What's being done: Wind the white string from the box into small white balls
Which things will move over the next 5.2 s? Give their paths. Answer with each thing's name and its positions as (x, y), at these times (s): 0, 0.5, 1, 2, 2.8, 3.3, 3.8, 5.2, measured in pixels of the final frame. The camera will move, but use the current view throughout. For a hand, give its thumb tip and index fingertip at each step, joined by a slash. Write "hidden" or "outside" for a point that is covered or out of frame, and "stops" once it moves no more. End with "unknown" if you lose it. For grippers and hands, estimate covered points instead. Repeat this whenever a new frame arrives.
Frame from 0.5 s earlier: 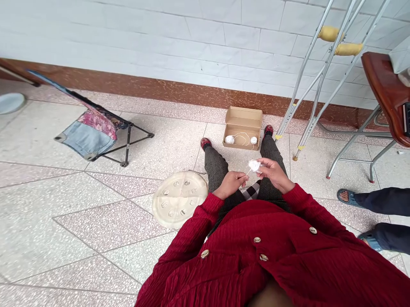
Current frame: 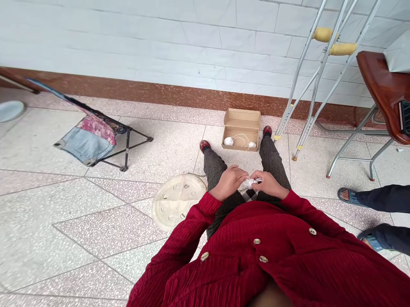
small white string ball: (250, 182) (252, 171) (250, 181) (248, 187) (252, 166) (252, 178) (246, 187) (257, 160)
left hand: (249, 176)/(247, 180) (250, 179)/(247, 188) (249, 177)/(248, 181) (249, 179)/(248, 184) (249, 184)/(245, 190) (249, 175)/(246, 186) (245, 177)/(242, 184) (248, 185)/(242, 194)
right hand: (252, 187)/(250, 182) (253, 176)/(254, 172) (253, 183)/(251, 180) (253, 190)/(251, 186) (254, 170)/(254, 167) (254, 183)/(254, 178) (252, 189)/(249, 185) (258, 163)/(260, 161)

